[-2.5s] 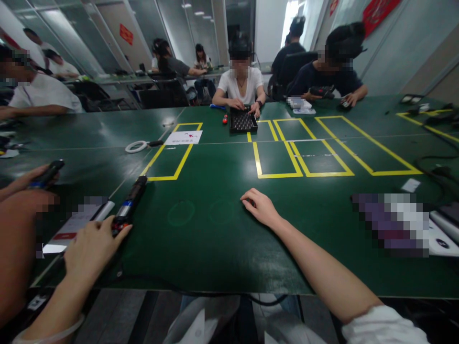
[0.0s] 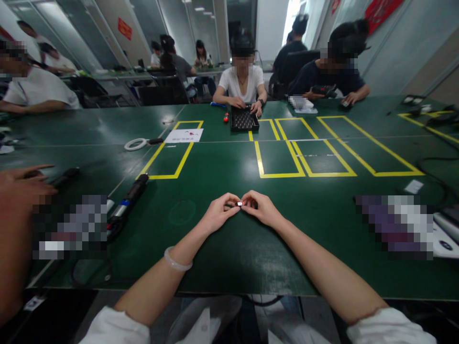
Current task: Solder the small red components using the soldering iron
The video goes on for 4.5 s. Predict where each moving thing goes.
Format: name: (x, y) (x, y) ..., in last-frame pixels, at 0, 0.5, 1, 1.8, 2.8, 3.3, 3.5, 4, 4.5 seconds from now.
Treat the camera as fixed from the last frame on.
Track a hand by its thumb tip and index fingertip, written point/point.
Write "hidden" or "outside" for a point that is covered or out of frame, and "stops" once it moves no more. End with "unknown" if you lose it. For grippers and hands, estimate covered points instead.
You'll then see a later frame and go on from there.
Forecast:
black and blue corded soldering tool: (127, 202) (127, 202) (127, 202) (128, 202) (194, 185) (242, 182) stops
left hand: (240, 208)/(240, 203) (240, 209)/(242, 203) (239, 206)/(241, 204) (125, 223)/(111, 218) (191, 209)/(185, 205) (237, 208)/(230, 201) (238, 209)/(232, 199) (242, 204)/(231, 189) (240, 202)/(230, 185)

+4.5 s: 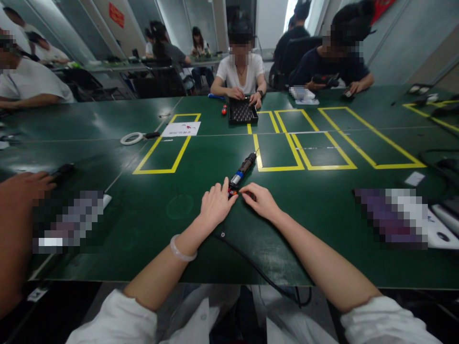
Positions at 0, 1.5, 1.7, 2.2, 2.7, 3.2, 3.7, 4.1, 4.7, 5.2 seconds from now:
black and blue corded soldering tool: (240, 175) (123, 197) (123, 197) (124, 197) (124, 197) (124, 197) (124, 197) (124, 197) (124, 197) (154, 189)
small red component: (233, 192) (110, 222) (108, 215) (230, 193) (240, 195) stops
left hand: (237, 195)/(227, 179) (118, 222)/(108, 223) (120, 216)/(113, 218) (231, 192)/(230, 189) (240, 197)/(240, 193) (239, 197)/(238, 193) (241, 200)/(242, 196) (238, 197)/(239, 194) (163, 204)/(154, 191) unknown

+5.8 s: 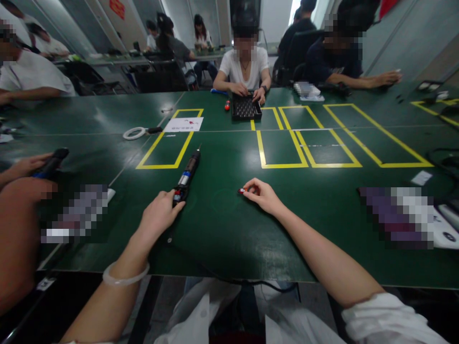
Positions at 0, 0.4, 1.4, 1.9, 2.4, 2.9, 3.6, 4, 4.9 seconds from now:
black and blue corded soldering tool: (186, 176) (236, 170) (246, 171) (245, 170) (223, 173) (158, 186) (133, 193) stops
small red component: (242, 191) (244, 188) (241, 190) (238, 188) (213, 191) (150, 208) (124, 213) (201, 189) (242, 192)
left hand: (183, 201)/(177, 195) (231, 195)/(225, 188) (244, 192)/(233, 176) (241, 191)/(232, 174) (216, 194)/(207, 179) (156, 209)/(142, 198) (130, 215)/(126, 217) (200, 193)/(203, 189) (241, 195)/(241, 190)

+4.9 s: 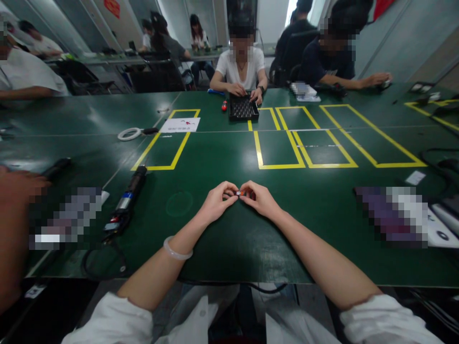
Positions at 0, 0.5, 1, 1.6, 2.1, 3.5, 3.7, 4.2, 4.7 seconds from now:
black and blue corded soldering tool: (128, 196) (128, 196) (128, 196) (128, 196) (127, 197) (240, 172) (241, 172) (240, 172) (237, 171)
left hand: (238, 197)/(238, 192) (239, 196)/(240, 190) (238, 194)/(240, 191) (185, 191)/(183, 180) (127, 222)/(114, 220) (237, 196)/(227, 185) (237, 196)/(229, 175) (242, 195)/(230, 175) (236, 189)/(226, 180)

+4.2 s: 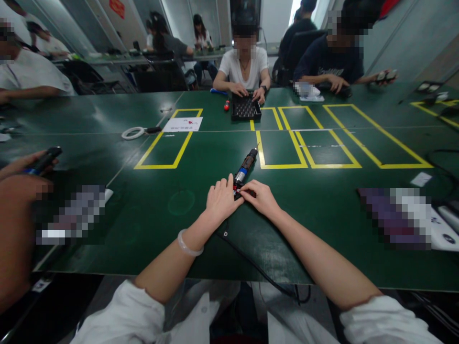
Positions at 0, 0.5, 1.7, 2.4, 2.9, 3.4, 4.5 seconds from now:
black and blue corded soldering tool: (242, 172) (240, 170) (143, 187) stops
small red component: (238, 190) (233, 189) (134, 210) (182, 198) (241, 195) stops
left hand: (243, 195)/(232, 175) (238, 189)/(228, 180) (145, 207)/(129, 202) (184, 196)/(181, 195) (243, 193)/(244, 183) (241, 196)/(241, 193) (242, 201)/(243, 194)

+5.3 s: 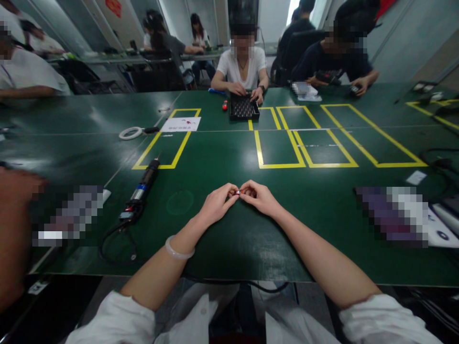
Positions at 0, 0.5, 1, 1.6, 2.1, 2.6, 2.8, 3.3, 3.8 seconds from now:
black and blue corded soldering tool: (141, 188) (141, 188) (141, 188) (168, 181) (228, 174) (239, 173) (239, 173) (241, 173) (233, 172)
small red component: (239, 192) (238, 193) (237, 193) (238, 194) (239, 193) (240, 193) (239, 193) (238, 191) (226, 188)
left hand: (239, 196)/(240, 193) (196, 186)/(193, 175) (139, 218)/(122, 223) (167, 206)/(153, 210) (227, 200)/(214, 197) (239, 201)/(226, 196) (239, 201)/(226, 186) (243, 191)/(232, 175) (232, 190)/(224, 180)

